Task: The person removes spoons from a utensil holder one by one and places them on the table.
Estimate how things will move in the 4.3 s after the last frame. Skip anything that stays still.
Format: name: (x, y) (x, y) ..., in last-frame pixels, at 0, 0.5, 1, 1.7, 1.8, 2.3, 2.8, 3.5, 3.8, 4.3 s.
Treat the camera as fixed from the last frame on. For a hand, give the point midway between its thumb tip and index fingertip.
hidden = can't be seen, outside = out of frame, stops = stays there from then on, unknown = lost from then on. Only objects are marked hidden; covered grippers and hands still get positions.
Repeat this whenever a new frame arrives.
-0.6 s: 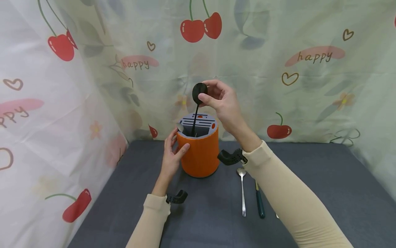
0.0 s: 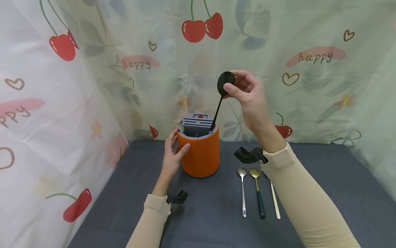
black long-handled spoon: (220, 102) (240, 109) (250, 121) (273, 139) (276, 141) (294, 156) (304, 171) (305, 184) (304, 185) (302, 187)
right hand: (225, 82) (241, 86) (251, 101) (272, 117) (275, 118) (289, 129) (295, 141) (293, 156) (293, 159) (291, 162)

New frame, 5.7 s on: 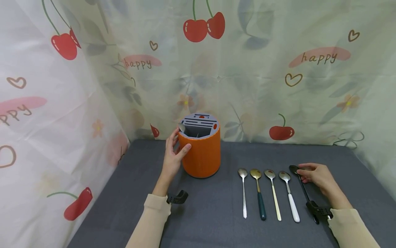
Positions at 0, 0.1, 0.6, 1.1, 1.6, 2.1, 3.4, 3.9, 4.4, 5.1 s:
right hand: (294, 167) (294, 167) (297, 157) (289, 150) (283, 141) (273, 133) (247, 120) (231, 119) (220, 119) (202, 117)

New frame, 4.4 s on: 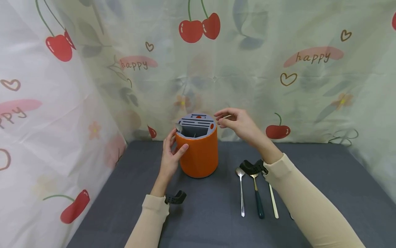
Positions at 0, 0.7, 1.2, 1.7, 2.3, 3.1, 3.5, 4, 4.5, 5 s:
steel spoon with white handle: (179, 128) (179, 128) (179, 128) (179, 128) (180, 128) (181, 129) (184, 128) (189, 125) (191, 126) (194, 124)
right hand: (216, 119) (199, 117) (195, 119) (188, 121) (180, 127) (180, 130) (183, 126) (187, 119) (191, 117) (195, 109)

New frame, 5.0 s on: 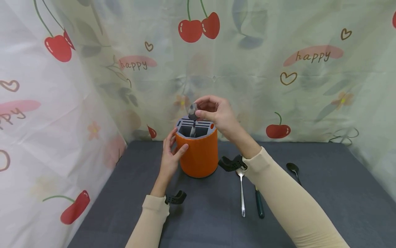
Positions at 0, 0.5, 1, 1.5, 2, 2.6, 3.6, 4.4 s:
steel spoon with white handle: (194, 124) (214, 111) (224, 110) (245, 115) (259, 129) (275, 145) (307, 164) (318, 187)
right hand: (195, 109) (216, 95) (229, 92) (249, 96) (263, 112) (277, 127) (298, 141) (300, 160)

